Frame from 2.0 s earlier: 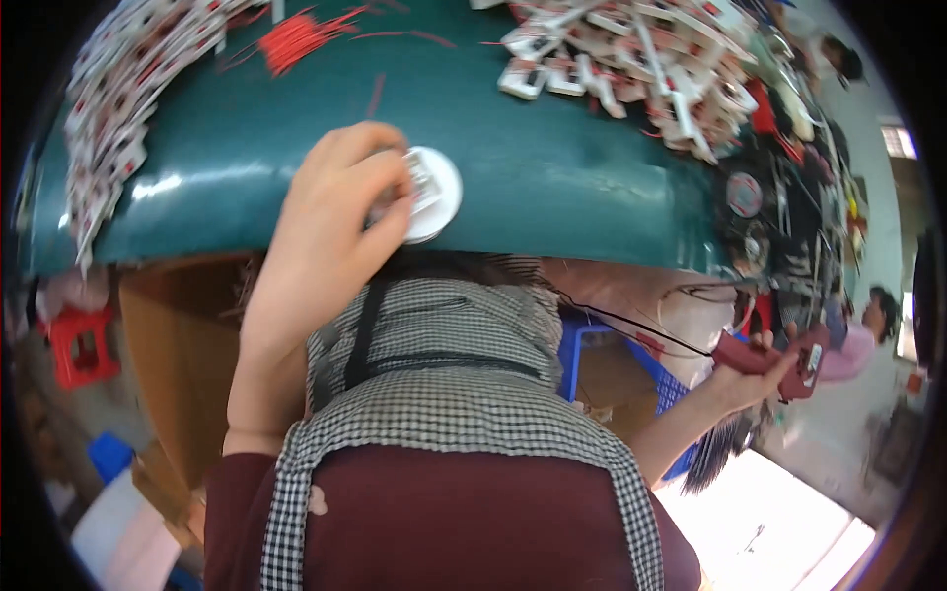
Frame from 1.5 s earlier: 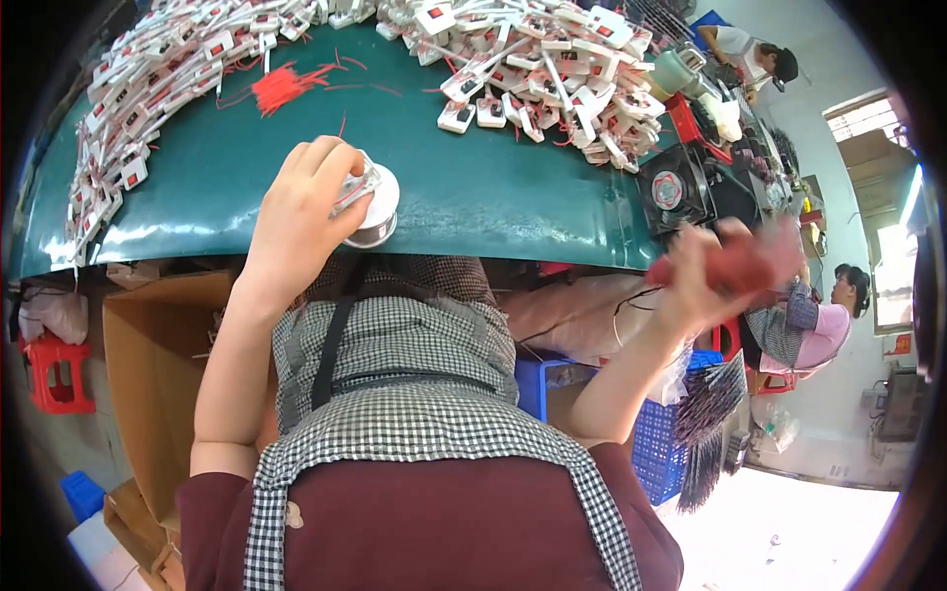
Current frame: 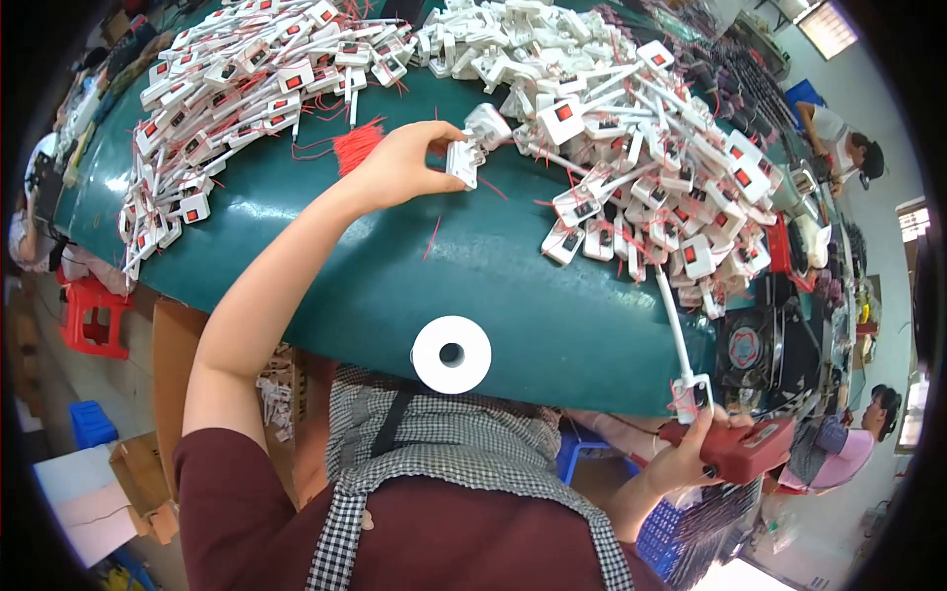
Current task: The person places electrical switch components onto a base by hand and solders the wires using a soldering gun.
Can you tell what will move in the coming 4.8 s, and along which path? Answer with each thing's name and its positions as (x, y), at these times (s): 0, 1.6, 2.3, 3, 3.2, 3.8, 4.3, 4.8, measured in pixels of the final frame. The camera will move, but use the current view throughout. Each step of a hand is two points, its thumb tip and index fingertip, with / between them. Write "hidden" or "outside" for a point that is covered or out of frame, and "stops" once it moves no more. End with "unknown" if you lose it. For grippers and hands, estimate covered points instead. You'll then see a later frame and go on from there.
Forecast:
red soldering gun: (744, 445) (602, 323) (573, 332) (615, 380) (617, 404) (468, 340) (509, 303) (554, 340)
white plastic plug base: (487, 126) (447, 145) stops
white plastic plug base: (462, 157) hidden hidden (447, 358) (447, 358) (443, 362) (440, 364) (456, 361)
white switch housing with stem and red wires: (691, 397) (457, 372) (436, 367) (389, 357) (380, 355) (387, 345) (393, 337) hidden
left hand: (455, 186)/(458, 143) (463, 431)/(471, 313) (447, 395)/(464, 382) (399, 349)/(400, 337) (418, 329)/(423, 326) (443, 341)/(441, 313) (438, 354)/(428, 342) (430, 359)/(435, 350)
right hand: (707, 404)/(736, 415) (493, 378)/(630, 255) (465, 380)/(617, 272) (500, 419)/(628, 303) (525, 446)/(595, 331) (436, 374)/(537, 269) (451, 345)/(557, 233) (475, 373)/(593, 288)

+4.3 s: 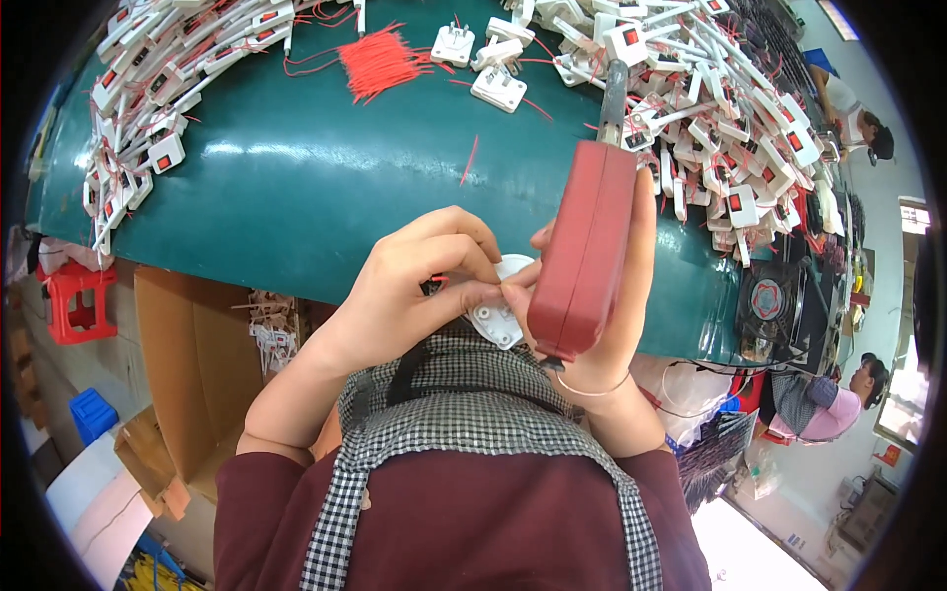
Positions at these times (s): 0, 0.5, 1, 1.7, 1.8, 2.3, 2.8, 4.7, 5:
red soldering gun: (586, 244) (621, 286) (710, 412) (664, 422) (664, 421) (661, 425) (662, 430) (649, 433) (672, 435)
white plastic plug base: (500, 313) (514, 307) stops
left hand: (491, 299)/(483, 286) (481, 304)/(490, 295) (487, 299)/(493, 298) (482, 299)/(485, 304) stops
right hand: (507, 287)/(651, 172) (528, 318)/(664, 233) (658, 460)/(651, 383) (632, 472)/(610, 411) (636, 470)/(612, 399) (611, 458)/(629, 385) (608, 443)/(626, 393) (601, 473)/(622, 396) (600, 470)/(615, 402)

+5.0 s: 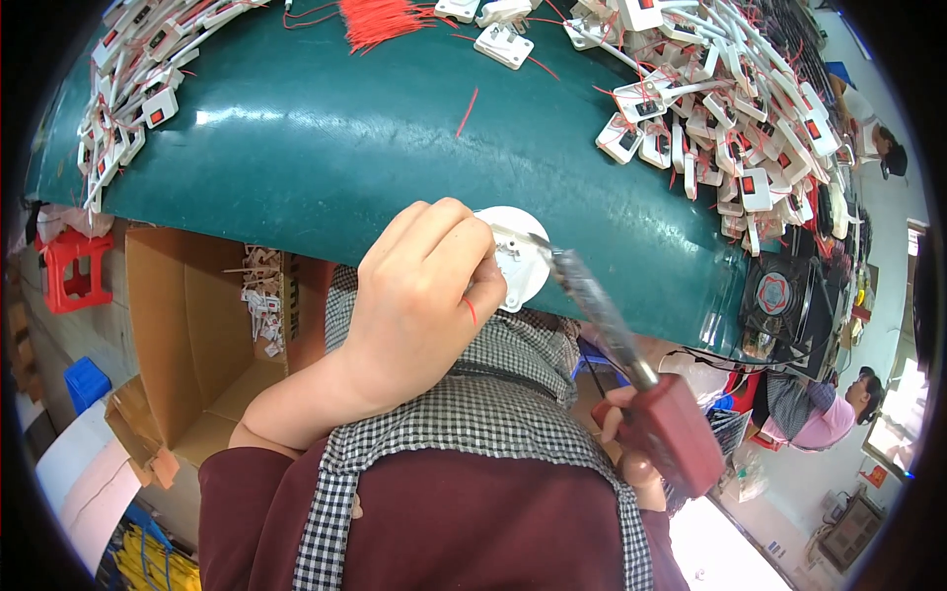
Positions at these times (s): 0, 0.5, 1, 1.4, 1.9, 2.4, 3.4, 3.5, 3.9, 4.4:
red soldering gun: (669, 426) (644, 202) (582, 219) (595, 227) (589, 255) (724, 390) (709, 393) (709, 392) (731, 383) (714, 377)
white plastic plug base: (512, 269) (512, 269) (501, 259) (497, 258) (515, 259) stops
white switch housing with stem and red wires: hidden hidden (426, 257) (426, 241) (452, 261) (476, 281) stops
left hand: (473, 260)/(476, 259) (473, 258)/(473, 258) (472, 276)/(468, 241) (421, 268)/(431, 245) (487, 275)/(487, 273) stops
right hand: (590, 457)/(611, 385) (544, 282)/(580, 192) (495, 301)/(580, 144) (492, 297)/(600, 165) (490, 318)/(616, 189) (694, 469)/(657, 369) (675, 445)/(662, 354) (677, 444)/(665, 353) (710, 447)/(682, 347) (686, 436)/(677, 335)

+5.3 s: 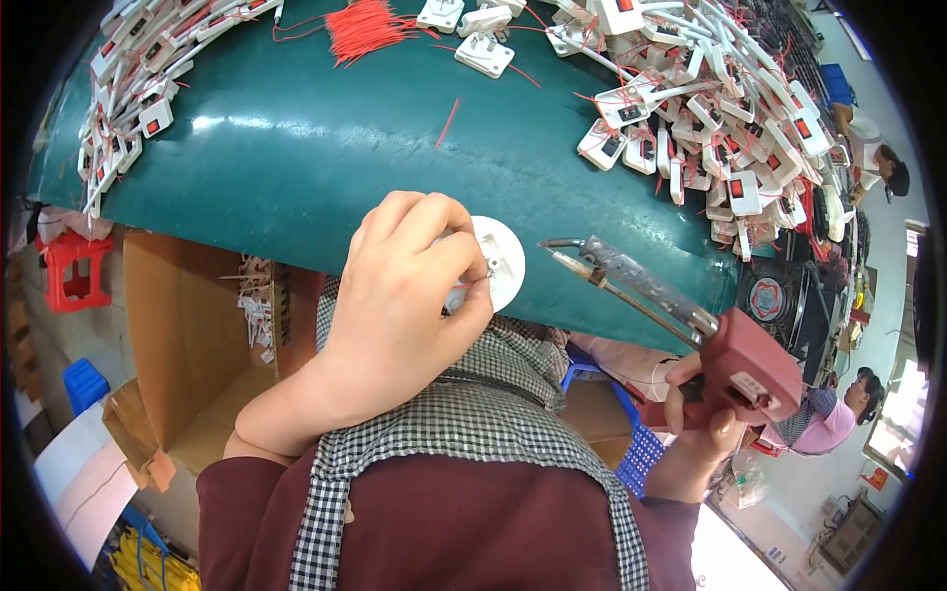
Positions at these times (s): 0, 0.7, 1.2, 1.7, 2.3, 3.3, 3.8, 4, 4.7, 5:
red soldering gun: (744, 363) (636, 131) (619, 184) (632, 325) (642, 323) (641, 321) (676, 370) (677, 405) (660, 326) (638, 318)
white plastic plug base: (494, 263) (282, 260) hidden hidden hidden hidden hidden hidden hidden hidden
white switch housing with stem and red wires: (454, 293) (267, 246) hidden hidden hidden hidden hidden hidden hidden hidden
white plastic plug base: (484, 55) (484, 55) (484, 55) (497, 68) (443, 149) (465, 258) (473, 254) (488, 266) stops
white switch housing with stem and red wires: (602, 145) hidden hidden (612, 293) (616, 292) (614, 291) (631, 310) (630, 327) (498, 355) (477, 350)
left hand: (469, 285)/(462, 281) (290, 307)/(234, 220) (347, 139)/(334, 100) (484, 83)/(481, 51) (439, 183)/(453, 108) (450, 270)/(479, 208) (457, 279)/(480, 205) (486, 300)/(489, 210) (468, 414)/(541, 291) (487, 384)/(519, 309)
right hand: (726, 425)/(699, 328) (622, 173)/(675, 94) (601, 219)/(652, 149) (582, 319)/(677, 319) (592, 317)/(684, 320) (589, 317)/(683, 319) (619, 330)/(702, 354) (607, 347)/(649, 345) (517, 357)/(700, 231) (504, 354)/(682, 222)

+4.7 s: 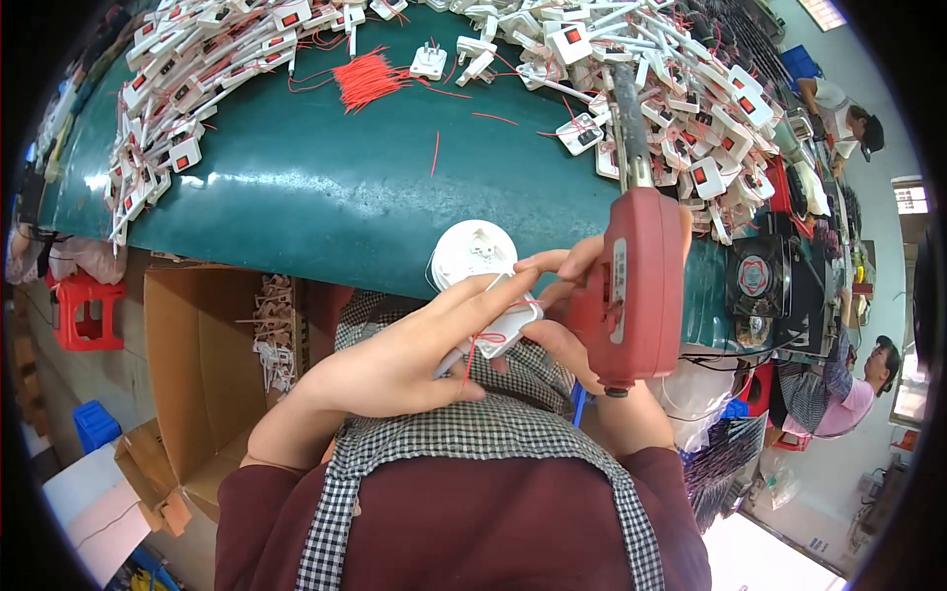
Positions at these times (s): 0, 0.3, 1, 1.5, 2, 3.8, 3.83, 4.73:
red soldering gun: (636, 281) (616, 279) (596, 284) (595, 246) (665, 395) (640, 238) (620, 220) (562, 248)
white switch housing with stem and red wires: (503, 325) (484, 321) (429, 328) (434, 263) (440, 279) hidden hidden (432, 220)
left hand: (483, 394)/(532, 267) (496, 354)/(516, 284) (475, 334)/(477, 326) (453, 255)/(454, 249) (452, 260)/(453, 255) (454, 257)/(452, 251) (455, 257)/(453, 251) (429, 246)/(427, 229)
right hand: (520, 329)/(654, 199) (508, 328)/(639, 196) (503, 332)/(618, 206) (508, 289)/(605, 190) (624, 431)/(606, 380) (571, 323)/(590, 236) (543, 308)/(577, 202) (466, 299)/(588, 201)

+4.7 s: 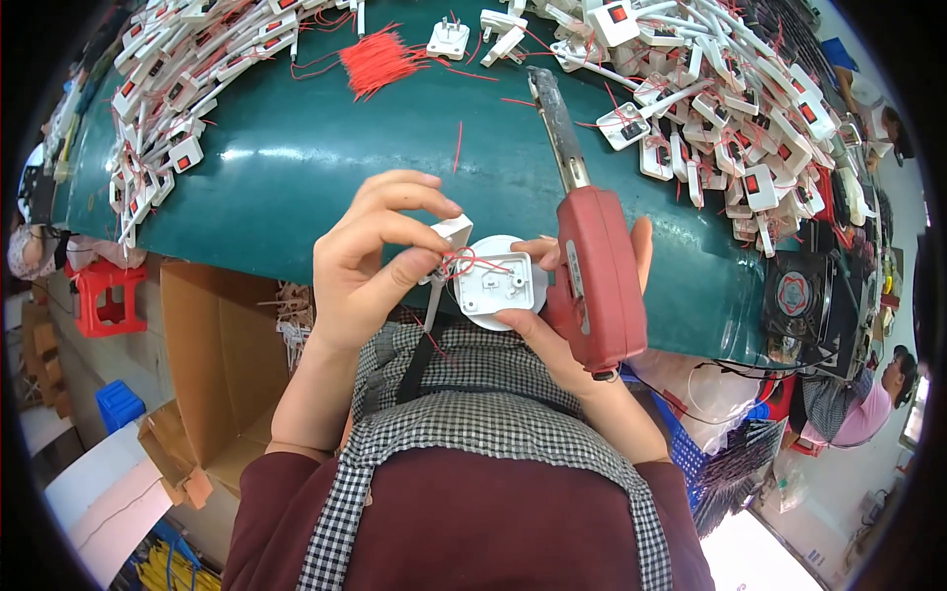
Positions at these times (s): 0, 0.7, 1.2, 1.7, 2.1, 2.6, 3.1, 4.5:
red soldering gun: (598, 270) (632, 302) (713, 423) (709, 419) (711, 408) (718, 404) (738, 401) (730, 387)
white plastic plug base: (496, 282) (515, 282) stops
white switch housing with stem and red wires: (450, 239) (468, 258) (468, 261) hidden hidden hidden hidden hidden
left hand: (447, 270)/(444, 249) (480, 296)/(489, 289) (485, 299)/(486, 296) (489, 293)/(489, 287) (492, 293)/(491, 291) unknown
right hand: (489, 319)/(631, 216) (537, 334)/(643, 246) (661, 472)/(668, 375) (673, 476)/(667, 375) (668, 465)/(675, 363) (671, 470)/(680, 357) (707, 471)/(696, 360) (706, 446)/(683, 367)

